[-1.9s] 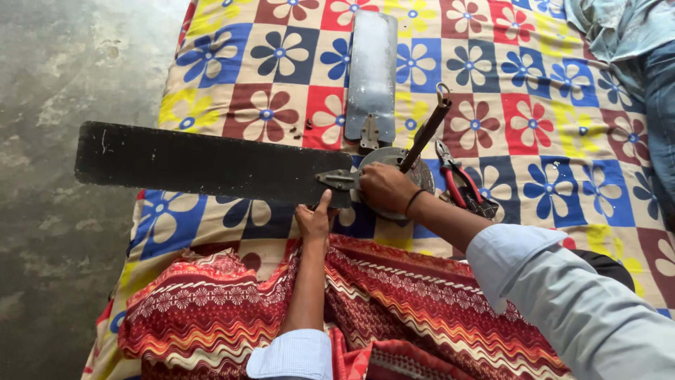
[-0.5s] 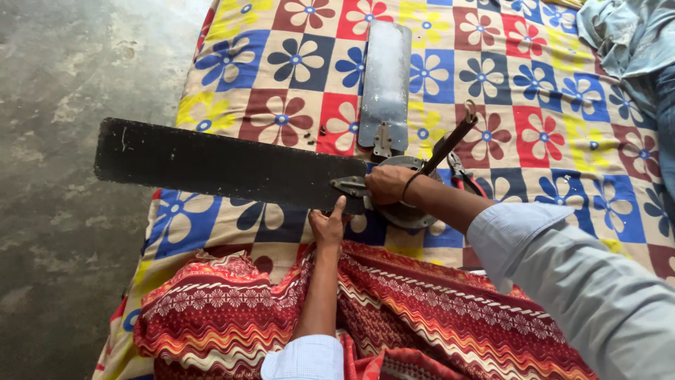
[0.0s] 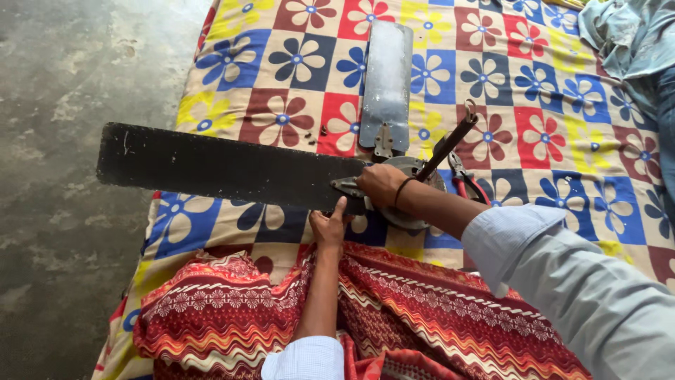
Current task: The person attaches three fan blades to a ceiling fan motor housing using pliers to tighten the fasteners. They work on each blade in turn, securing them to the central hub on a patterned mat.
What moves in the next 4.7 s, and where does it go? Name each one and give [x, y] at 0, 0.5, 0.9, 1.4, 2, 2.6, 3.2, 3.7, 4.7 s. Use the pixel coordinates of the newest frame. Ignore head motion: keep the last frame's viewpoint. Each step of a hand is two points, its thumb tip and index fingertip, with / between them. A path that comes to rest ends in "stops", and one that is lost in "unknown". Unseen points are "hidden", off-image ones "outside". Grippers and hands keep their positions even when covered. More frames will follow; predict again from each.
ceiling fan motor housing with downrod: [408, 194] [408, 196] [410, 191] [411, 186] [414, 187] [421, 186] [430, 191] stops
dark fan blade: [232, 169] [236, 167] [244, 174] [247, 177] [253, 184] [242, 153] [252, 147] [248, 149] [248, 139]
red-handled pliers: [465, 179] [465, 179] [465, 179] [469, 175] [526, 188] [420, 194] [414, 148] [417, 152] [406, 162]
left hand: [343, 196]/[336, 192] [344, 197]/[338, 192] [344, 197]/[335, 190] [335, 194]/[330, 189] [349, 197]/[340, 190] [359, 191]/[352, 186] [365, 190]/[361, 189] [364, 189]/[361, 188] [368, 186]/[367, 188]
right hand: [373, 192]/[372, 189] [378, 192]/[386, 192] [443, 206]/[459, 207] [466, 201]/[488, 188] [513, 204]/[507, 196] [419, 205]/[419, 206] [432, 152]/[419, 130] [430, 152]/[425, 134] [429, 158]/[446, 149]

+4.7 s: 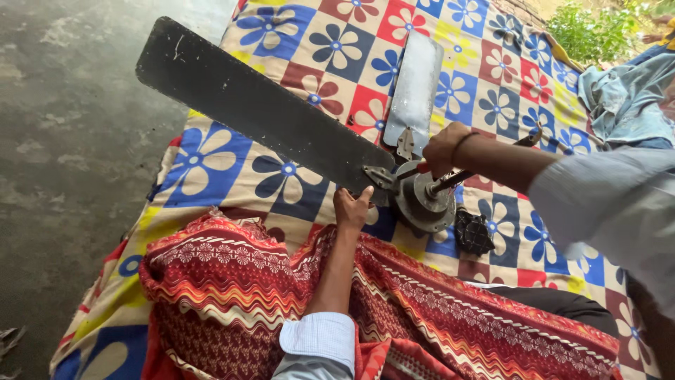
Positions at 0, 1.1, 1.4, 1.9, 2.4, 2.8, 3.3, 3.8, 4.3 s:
dark fan blade: [266, 112] [270, 127] [267, 125] [263, 114] [263, 117] [269, 126] [269, 119] [268, 113] [265, 109]
red-handled pliers: [420, 167] [433, 157] [433, 162] [430, 184] [447, 190] [433, 151] [440, 146] [437, 157] [439, 163]
right hand: [433, 170]/[448, 166] [443, 171]/[427, 142] [445, 168]/[441, 152] [437, 193]/[454, 190] [444, 203]/[457, 206] [445, 166]/[455, 153] [454, 154]/[441, 124] [447, 164]/[440, 138] [446, 173]/[448, 156]

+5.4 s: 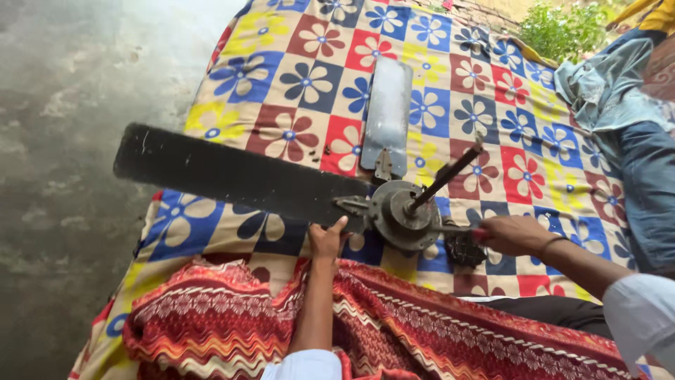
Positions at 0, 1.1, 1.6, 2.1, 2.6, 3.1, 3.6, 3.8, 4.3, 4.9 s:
ceiling fan motor housing with downrod: [406, 214] [383, 230] [373, 220] [363, 228] [368, 232] [357, 230] [360, 230] [362, 234] [364, 242] [360, 244]
dark fan blade: [243, 177] [262, 184] [259, 170] [245, 183] [286, 149] [279, 148] [286, 148] [287, 146] [275, 154] [251, 173]
dark fan blade with chipped paint: [388, 116] [391, 128] [476, 120] [516, 170] [483, 202] [468, 203] [460, 198] stops
red-handled pliers: [477, 232] [493, 240] stops
left hand: [345, 217]/[342, 213] [326, 237]/[321, 241] [381, 257]/[369, 273] [366, 252]/[352, 252] [356, 254]/[344, 253] [344, 252]/[337, 250] [364, 255]/[345, 270] [379, 260]/[375, 275] [300, 205]/[295, 206] [289, 226]/[285, 227]
right hand: [482, 240]/[484, 237] [384, 176]/[382, 181] [444, 188]/[442, 185] [443, 223]/[447, 219] [427, 230]/[427, 226] [418, 230]/[418, 231] [441, 188]/[438, 207] [369, 172]/[363, 162] [327, 183]/[317, 166] [305, 179]/[302, 172]

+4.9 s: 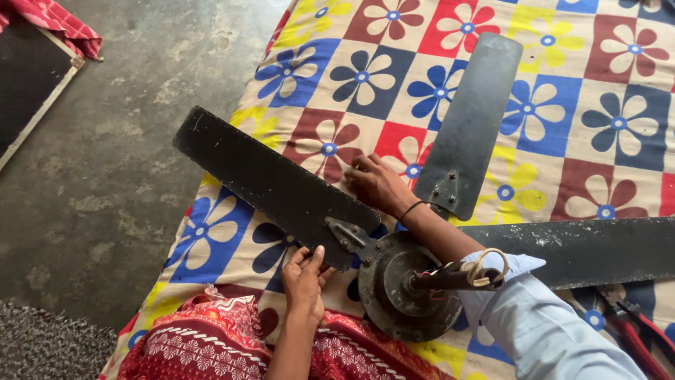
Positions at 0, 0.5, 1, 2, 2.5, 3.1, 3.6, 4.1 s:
ceiling fan motor housing with downrod: [409, 285] [406, 283] [410, 264] [411, 257] [415, 245] [418, 230] [418, 238] [413, 239]
dark fan blade: [274, 186] [269, 184] [273, 171] [314, 146] [314, 137] [319, 134] [335, 126] [327, 122]
dark fan blade with chipped paint: [575, 253] [575, 253] [575, 253] [589, 240] [602, 256] [629, 298] [625, 294] [622, 294]
left hand: [321, 248]/[319, 246] [315, 245]/[315, 242] [388, 298]/[354, 289] [394, 292]/[386, 282] [411, 292]/[400, 287] [415, 276]/[408, 266] [408, 282]/[404, 272] [409, 280]/[406, 270]
right hand: [352, 186]/[349, 176] [447, 171]/[443, 168] [466, 319]/[462, 305] [562, 258]/[552, 251] [563, 263]/[560, 259] [553, 275]/[550, 272] [559, 281]/[553, 274] [552, 283]/[549, 277]

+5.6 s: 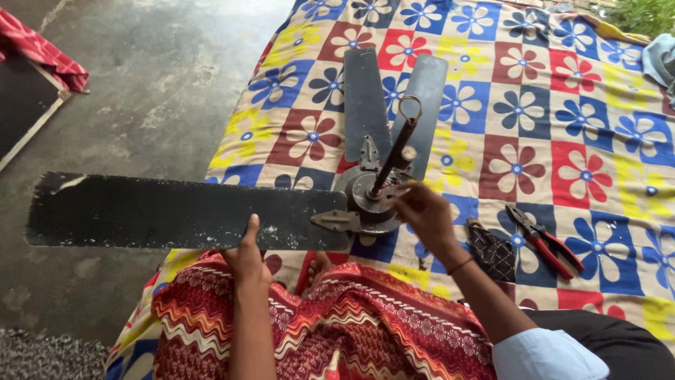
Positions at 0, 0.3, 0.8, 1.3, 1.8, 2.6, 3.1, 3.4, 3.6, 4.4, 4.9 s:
ceiling fan motor housing with downrod: [374, 197] [374, 197] [374, 197] [370, 202] [392, 213] [396, 225] [398, 221] [398, 219] [396, 220] [401, 221] [404, 217]
dark fan blade: [365, 106] [365, 106] [365, 106] [363, 105] [401, 111] [416, 124] [416, 120] [414, 122] [411, 120] [416, 120] [421, 117]
dark fan blade with chipped paint: [190, 213] [193, 228] [176, 231] [187, 220] [202, 197] [211, 201] [207, 204] [213, 202] [209, 198] [211, 201] [222, 194]
left hand: [256, 218]/[240, 213] [247, 218]/[233, 216] [241, 220]/[224, 216] [282, 228]/[270, 220] [295, 225]/[283, 219] [299, 228]/[292, 220] [299, 229]/[292, 228] [301, 227]/[293, 221] [301, 227]/[295, 224] [301, 228]/[291, 220] [304, 223]/[296, 216]
right hand: [397, 203]/[397, 192] [359, 209]/[351, 199] [347, 206]/[340, 206] [360, 169]/[362, 171] [402, 201]/[407, 200] [369, 191]/[363, 192] [369, 209]/[364, 207] [372, 210]/[367, 210] [372, 210]/[365, 209] [359, 217]/[375, 212] [404, 259]/[383, 238]

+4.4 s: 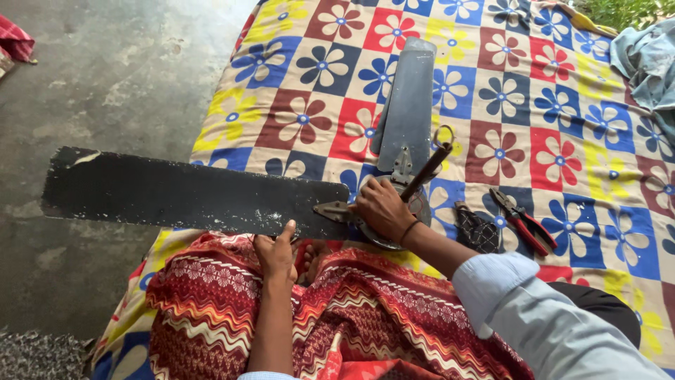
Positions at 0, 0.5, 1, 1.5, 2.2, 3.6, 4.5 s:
ceiling fan motor housing with downrod: [392, 213] [395, 209] [396, 198] stops
dark fan blade: [409, 113] [416, 110] [440, 111] [431, 116] [431, 111] [426, 110] [426, 115]
dark fan blade with chipped paint: [196, 196] [208, 188] [221, 159] [221, 150] [222, 151] [223, 153] [225, 159]
left hand: [292, 222]/[282, 214] [295, 217]/[286, 210] [299, 192]/[289, 184] [299, 188]/[293, 181] [304, 189]/[297, 182] stops
right hand: [351, 210]/[367, 205] [396, 251]/[376, 231] [383, 231]/[372, 214] [378, 179]/[378, 182] [372, 181]/[370, 178] [362, 181]/[372, 184] [375, 187]/[375, 185]

